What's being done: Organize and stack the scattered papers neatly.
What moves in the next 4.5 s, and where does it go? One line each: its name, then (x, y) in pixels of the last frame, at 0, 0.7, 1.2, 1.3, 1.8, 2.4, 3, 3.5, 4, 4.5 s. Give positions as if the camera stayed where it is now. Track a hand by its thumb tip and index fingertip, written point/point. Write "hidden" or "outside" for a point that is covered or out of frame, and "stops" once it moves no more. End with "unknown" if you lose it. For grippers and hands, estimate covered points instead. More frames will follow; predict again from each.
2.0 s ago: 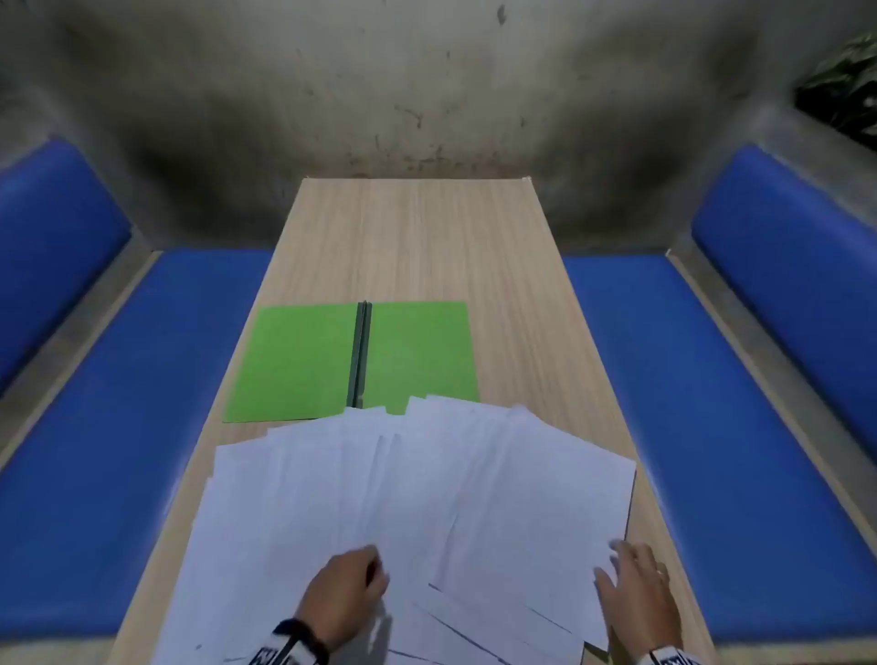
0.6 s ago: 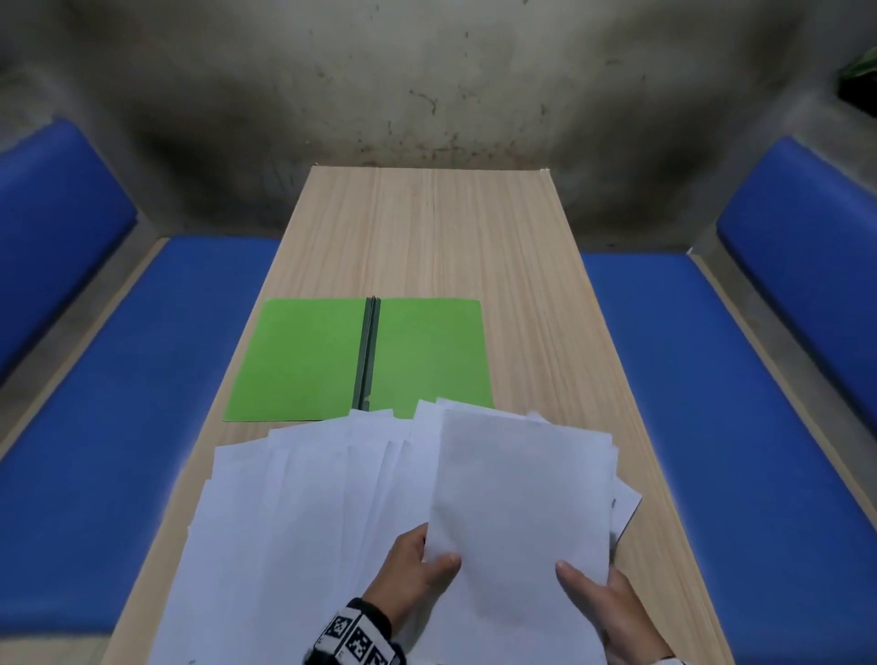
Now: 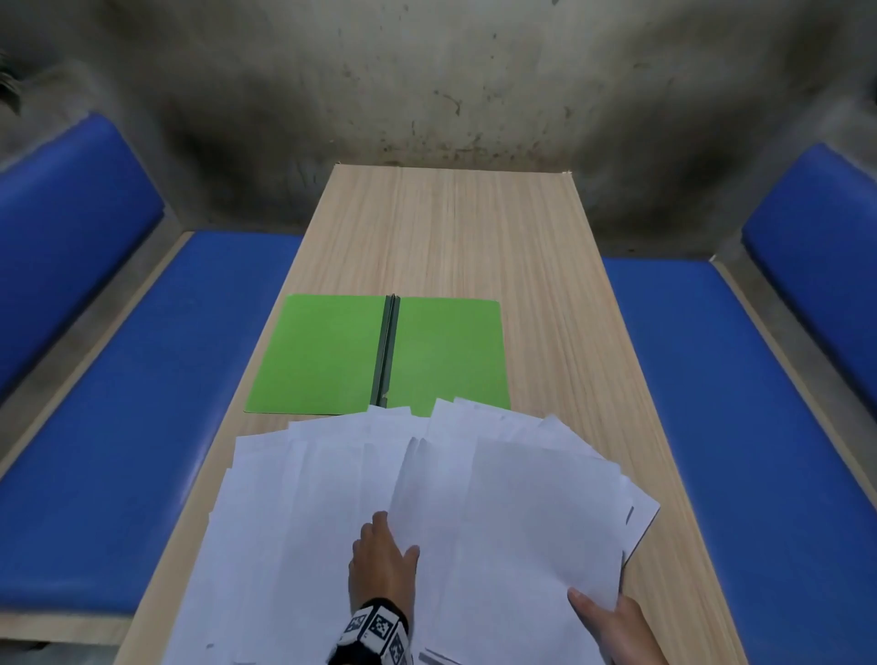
stack of white papers: (532, 555) (521, 554) (528, 554) (546, 554) (491, 565) (482, 576) (490, 572) stops
bunch of white sheets: (432, 535) (403, 527) (384, 510) (427, 527) hidden hidden hidden hidden hidden hidden
bunch of white sheets: hidden hidden hidden hidden hidden (345, 527) (352, 547) (340, 549) (335, 550) (306, 512)
left hand: (415, 543)/(389, 519) (343, 528)/(345, 524) (323, 484)/(325, 477) (370, 507)/(367, 495) (393, 550)/(395, 544) (368, 553)/(353, 540) (313, 552)/(291, 544) (276, 564)/(265, 559) (286, 553)/(246, 538) (236, 499)/(231, 509)
right hand: (566, 597)/(569, 593) (557, 590)/(558, 585) (540, 584)/(537, 582) (539, 588)/(535, 585) (527, 597)/(529, 586) (533, 604)/(531, 595) (534, 601)/(536, 594) (537, 602)/(539, 596) (534, 603)/(536, 597) (529, 602)/(528, 591)

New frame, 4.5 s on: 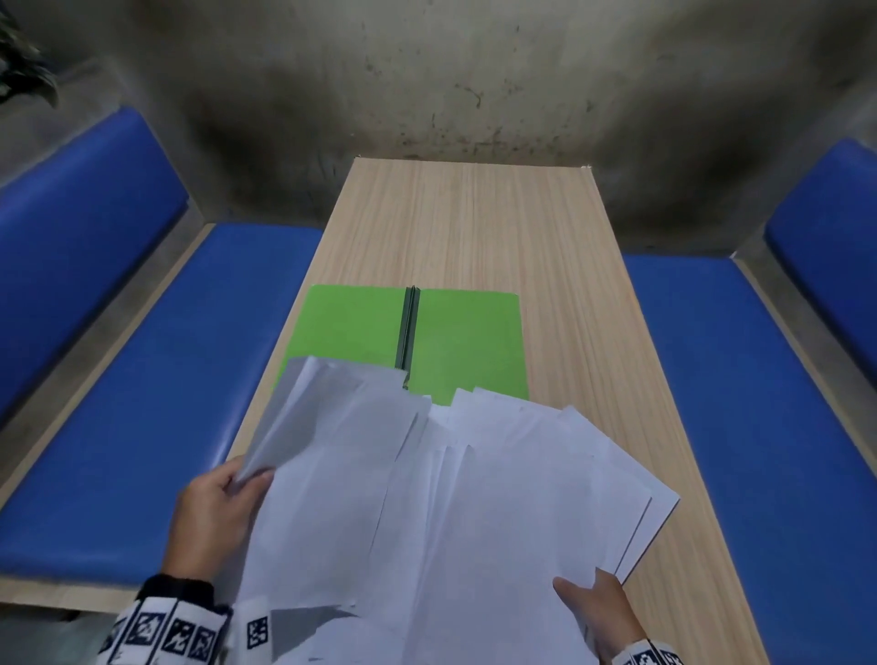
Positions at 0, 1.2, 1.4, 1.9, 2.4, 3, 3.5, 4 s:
stack of white papers: (507, 554) (523, 556) (521, 557) (557, 555) (509, 550) stops
bunch of white sheets: (336, 491) (442, 541) (396, 500) (460, 517) hidden hidden hidden hidden
bunch of white sheets: hidden hidden hidden hidden (365, 527) (383, 538) (364, 545) (352, 547)
left hand: (270, 476)/(266, 486) (383, 527)/(388, 543) (347, 484)/(350, 499) (402, 495)/(406, 491) (422, 542)/(418, 508) (344, 536)/(342, 541) (313, 533)/(304, 520) (302, 549)/(278, 552)

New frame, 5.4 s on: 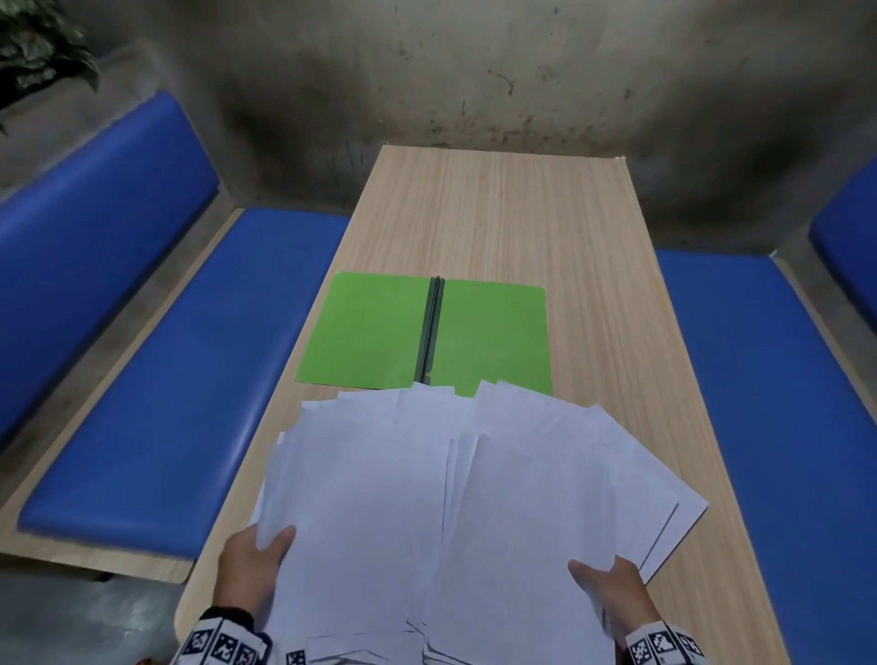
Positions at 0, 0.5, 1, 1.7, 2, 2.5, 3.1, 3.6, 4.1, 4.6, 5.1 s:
stack of white papers: (528, 548) (526, 549) (549, 551) (528, 545) (530, 542) (533, 541) (536, 540) (530, 542) (540, 535) (545, 545) (547, 540)
bunch of white sheets: (356, 518) (278, 427) (409, 462) hidden hidden hidden hidden hidden hidden hidden hidden
bunch of white sheets: hidden hidden hidden (395, 481) (395, 481) (409, 494) (383, 492) (370, 477) (351, 426) (507, 521) (508, 519)
left hand: (299, 534)/(295, 546) (224, 442)/(210, 465) (346, 465)/(347, 459) (440, 508)/(421, 499) (401, 494)/(351, 473) (390, 494)/(380, 509) (326, 476)/(330, 495) (314, 473)/(310, 469) (290, 428)/(293, 416) (440, 528)/(441, 518) (425, 494)/(432, 506)
right hand: (573, 565)/(572, 562) (571, 571)/(568, 568) (572, 570)/(571, 562) (573, 582)/(571, 566) (575, 584)/(577, 568) (574, 579)/(580, 567) (576, 579)/(579, 568) (577, 582)/(577, 569) (577, 580)/(580, 567) (571, 554)/(578, 556) (584, 582)/(584, 568)

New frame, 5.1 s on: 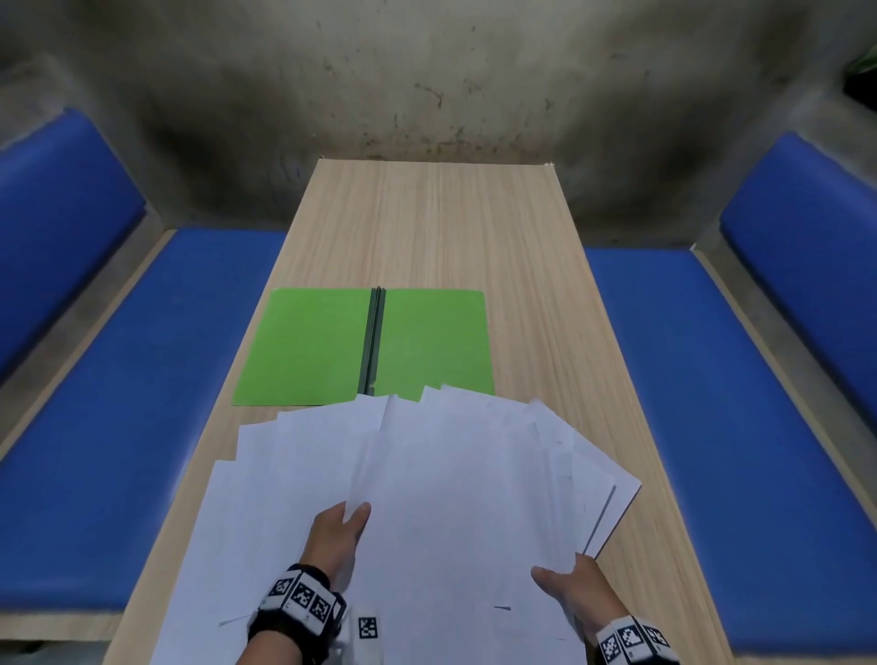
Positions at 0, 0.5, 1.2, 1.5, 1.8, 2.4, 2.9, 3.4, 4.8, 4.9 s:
stack of white papers: (493, 537) (480, 529) (478, 527) (479, 529) (482, 528) (479, 528) (479, 525) (474, 524) (498, 529) (499, 529)
bunch of white sheets: hidden (345, 479) (361, 484) (342, 498) (331, 499) (308, 508) (286, 423) hidden hidden hidden
bunch of white sheets: hidden hidden hidden hidden hidden hidden hidden (288, 564) (342, 542) (336, 535)
left hand: (370, 507)/(378, 518) (418, 521)/(415, 517) (337, 509)/(334, 526) (295, 526)/(286, 534) (292, 523)/(262, 501) (271, 523)/(261, 521) (233, 453)/(233, 433) (401, 545)/(403, 523) (370, 519)/(367, 523) (353, 515)/(346, 520)
right hand: (531, 574)/(532, 560) (512, 552)/(525, 555) (525, 576)/(527, 562) (529, 575)/(530, 560) (528, 573)/(530, 559) (529, 570)/(529, 556) (518, 562)/(520, 550) (518, 521)/(517, 543) (553, 562)/(559, 557) (554, 561)/(559, 556)

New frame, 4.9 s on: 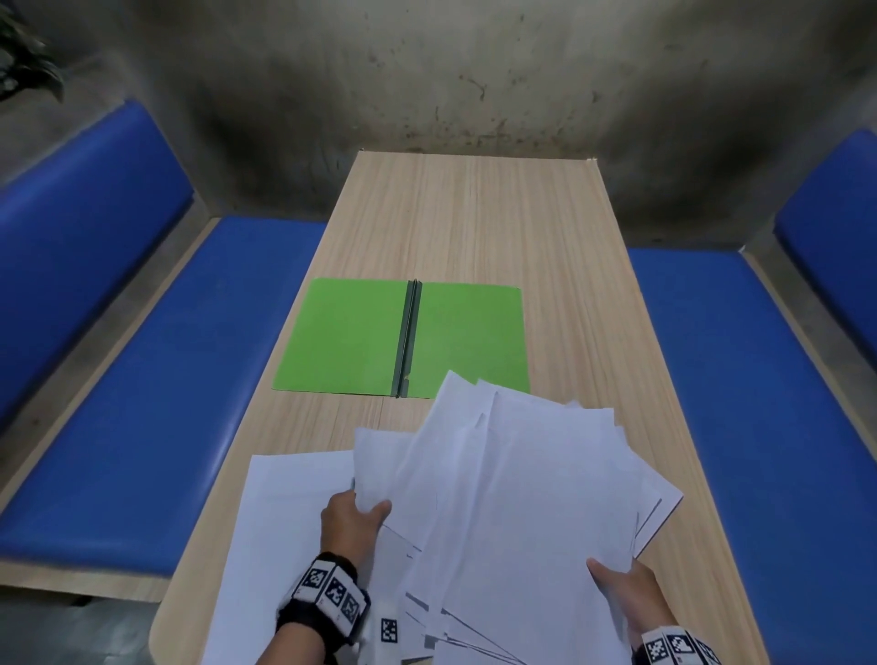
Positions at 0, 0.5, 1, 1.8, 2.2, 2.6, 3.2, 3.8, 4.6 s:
stack of white papers: (530, 528) (531, 529) (533, 528) (527, 529) (550, 534) (520, 541) (517, 534) (530, 524) (613, 535)
bunch of white sheets: (373, 521) (350, 525) (358, 527) (313, 438) (482, 519) hidden hidden hidden hidden
left hand: (387, 503)/(381, 507) (266, 557)/(271, 534) (317, 525)/(296, 527) (244, 451)/(246, 451) (418, 509)/(422, 491) (434, 517)/(438, 530) (420, 526)/(411, 498) (442, 525)/(445, 497) (459, 507)/(445, 489)
right hand: (587, 565)/(591, 560) (584, 567)/(592, 563) (590, 567)/(596, 557) (581, 567)/(580, 551) (578, 545)/(573, 548) (565, 570)/(564, 558) (565, 588)/(564, 571) (555, 544)/(559, 550) (658, 587)/(662, 565)

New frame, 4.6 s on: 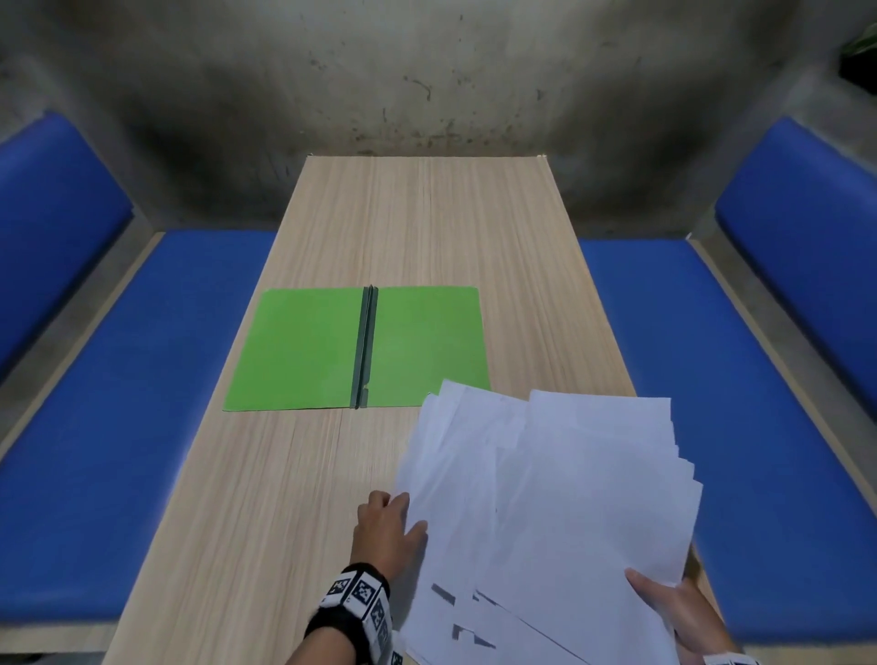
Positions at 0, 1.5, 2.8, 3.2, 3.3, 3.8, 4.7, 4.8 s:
stack of white papers: (575, 528) (529, 516) (581, 528) (566, 535) (566, 535) (535, 521) (515, 519) (513, 521)
bunch of white sheets: (445, 500) (339, 447) hidden hidden hidden hidden hidden hidden
bunch of white sheets: hidden hidden (454, 495) (460, 498) (465, 499) (402, 501) (322, 438) (320, 423)
left hand: (422, 516)/(409, 498) (273, 446)/(280, 450) (432, 508)/(418, 480) (443, 501)/(428, 487) (433, 501)/(435, 507) (365, 500)/(364, 508) (256, 448)/(262, 437) (255, 437)/(258, 424)
right hand: (619, 575)/(623, 552) (563, 547)/(564, 522) (623, 583)/(624, 570) (602, 588)/(603, 579) (600, 584)/(602, 573) (580, 563)/(576, 549) (558, 560)/(555, 541) (559, 560)/(555, 540)

